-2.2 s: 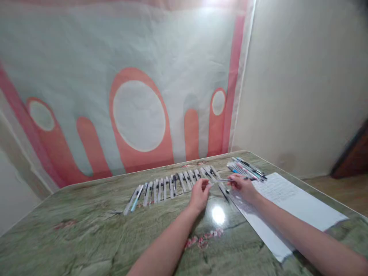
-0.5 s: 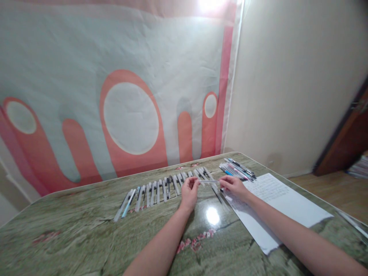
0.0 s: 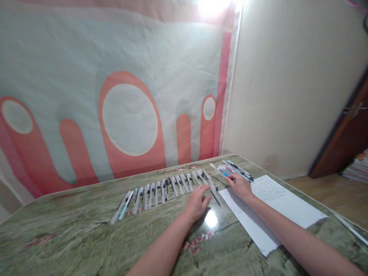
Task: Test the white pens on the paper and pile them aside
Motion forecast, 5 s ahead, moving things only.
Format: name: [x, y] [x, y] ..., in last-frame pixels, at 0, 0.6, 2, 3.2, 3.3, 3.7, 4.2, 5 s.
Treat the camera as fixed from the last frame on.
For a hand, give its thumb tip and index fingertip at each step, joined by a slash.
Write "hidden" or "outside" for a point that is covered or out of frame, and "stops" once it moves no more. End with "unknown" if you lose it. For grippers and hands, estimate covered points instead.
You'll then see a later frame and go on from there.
white pen with black end: [216, 196] [216, 196] [216, 196] [216, 196] [216, 196] [209, 193] [207, 196] [209, 188]
left hand: [211, 198]/[212, 189] [218, 209]/[221, 200] [257, 265]/[259, 239] [218, 212]/[227, 207] [220, 213]/[226, 208] [223, 212]/[225, 212] [211, 199]/[209, 201] [206, 191]/[206, 196]
right hand: [226, 177]/[227, 180] [228, 179]/[230, 178] [223, 170]/[222, 169] [217, 185]/[217, 186] [217, 185]/[216, 185] [213, 193]/[217, 194] [212, 199]/[214, 199] [219, 194]/[214, 191]

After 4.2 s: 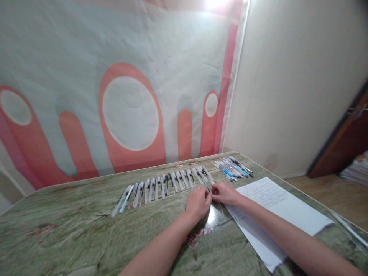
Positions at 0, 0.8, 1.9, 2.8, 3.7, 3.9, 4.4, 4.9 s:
white pen with black end: [210, 192] [213, 184] [224, 176] [221, 172] [202, 180] [200, 179] [204, 179] [197, 177]
clear plastic pen sleeve: hidden [205, 199] [193, 205] [198, 208] [193, 177] [193, 178] [199, 180] [194, 177]
left hand: [211, 195]/[209, 197] [206, 187]/[205, 192] [226, 220]/[219, 203] [201, 206]/[202, 195] [187, 176]/[186, 175] [189, 176]/[188, 176] [196, 179]/[197, 180] [190, 177]/[191, 177]
right hand: [211, 196]/[214, 195] [218, 190]/[214, 188] [226, 167]/[224, 167] [221, 170]/[219, 167] [211, 183]/[208, 187] [212, 182]/[207, 180] [216, 167]/[209, 175] [216, 181]/[216, 182]

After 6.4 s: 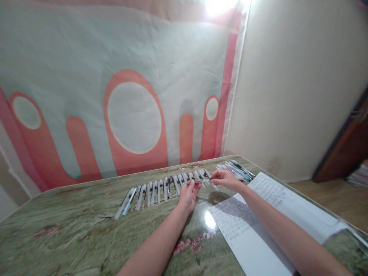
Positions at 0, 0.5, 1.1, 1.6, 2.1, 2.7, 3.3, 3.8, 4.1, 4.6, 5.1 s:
white pen with black end: [201, 181] [200, 181] [200, 181] [200, 181] [200, 181] [200, 180] [201, 181] [202, 180] [204, 179] [218, 172] [240, 182]
sheet of paper with handwriting: [266, 224] [266, 224] [266, 224] [266, 224] [266, 224] [266, 224] [266, 224] [266, 224] [266, 224] [260, 229] [261, 229]
left hand: [194, 181]/[193, 181] [194, 181]/[193, 181] [194, 181]/[193, 181] [194, 180]/[193, 181] [194, 181]/[193, 181] [194, 181]/[193, 181] [194, 181]/[193, 181] [195, 181]/[193, 180] [195, 180]/[193, 179] [234, 224]/[225, 207] [234, 238]/[226, 210]
right hand: [212, 182]/[212, 179] [211, 177]/[213, 185] [210, 180]/[210, 181] [211, 177]/[214, 187] [211, 178]/[211, 183] [211, 178]/[212, 185] [211, 178]/[213, 185] [211, 176]/[214, 185] [211, 175]/[212, 183] [213, 170]/[209, 172] [231, 184]/[230, 183]

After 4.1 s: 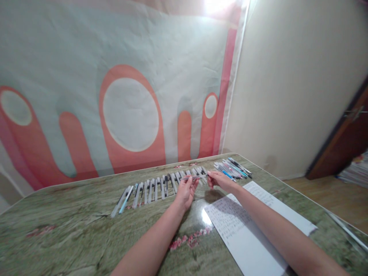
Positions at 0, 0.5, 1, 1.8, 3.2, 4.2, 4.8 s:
white pen with black end: [201, 176] [215, 170] [236, 179] [247, 220] [246, 220] [248, 198] [228, 192]
left hand: [192, 177]/[190, 176] [230, 220]/[221, 203] [230, 233]/[223, 207] [223, 220]/[222, 204] [221, 220]/[221, 203] [222, 223]/[223, 207] [218, 208]/[219, 203]
right hand: [209, 173]/[209, 181] [211, 168]/[206, 169] [228, 181]/[226, 180] [233, 222]/[235, 226] [235, 224]/[236, 227] [234, 195]/[231, 199] [221, 188]/[219, 186]

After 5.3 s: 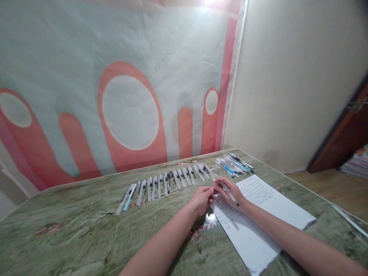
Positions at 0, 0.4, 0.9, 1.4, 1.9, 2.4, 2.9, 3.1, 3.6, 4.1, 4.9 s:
white pen with black end: [229, 194] [229, 194] [229, 194] [229, 194] [227, 182] [227, 183] [226, 183] [226, 183] [232, 183] [218, 179] [218, 183]
clear plastic pen sleeve: hidden hidden hidden hidden [212, 191] [213, 191] [213, 191] [213, 191] [212, 199] [206, 191] [197, 180]
left hand: [217, 188]/[219, 190] [216, 188]/[216, 190] [216, 189]/[216, 192] [216, 188]/[215, 191] [213, 186]/[212, 189] [214, 186]/[212, 188] [214, 187]/[212, 189] [214, 187]/[212, 189] [219, 196]/[216, 191] [219, 207]/[218, 199] [194, 175]/[196, 175]
right hand: [218, 188]/[216, 183] [217, 187]/[217, 184] [217, 188]/[217, 183] [217, 187]/[217, 183] [222, 181]/[217, 182] [222, 181]/[218, 183] [221, 182]/[218, 184] [221, 182]/[218, 184] [223, 178]/[220, 175] [212, 179]/[213, 174] [210, 179]/[202, 177]

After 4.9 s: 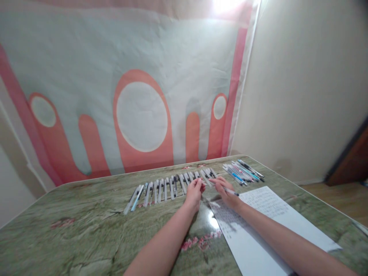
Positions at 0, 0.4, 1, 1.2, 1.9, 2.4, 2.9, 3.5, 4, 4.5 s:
white pen with black end: [227, 189] [225, 191] [222, 194] [221, 195] [220, 193] [208, 188] [225, 170] [226, 172] hidden hidden
clear plastic pen sleeve: [204, 185] [205, 185] [206, 185] [206, 185] [205, 184] [202, 182] [223, 168] [224, 170] hidden hidden
white pen in clear sleeve: [214, 173] [214, 173] [214, 173] [214, 173] [214, 173] [214, 173] [214, 173] [214, 173] [216, 176] [206, 181]
left hand: [202, 179]/[203, 180] [202, 179]/[203, 180] [206, 182]/[204, 184] [206, 183]/[205, 185] [207, 182]/[204, 180] [201, 178]/[194, 175] [219, 206]/[216, 199] [220, 206]/[216, 199] [220, 205]/[216, 199] [205, 181]/[205, 181]
right hand: [218, 185]/[210, 182] [215, 188]/[212, 188] [213, 192]/[210, 190] [212, 193]/[210, 192] [212, 192]/[208, 190] [211, 192]/[209, 190] [225, 175]/[227, 174] [227, 175]/[230, 174] [217, 175]/[219, 176] [208, 184]/[207, 183]

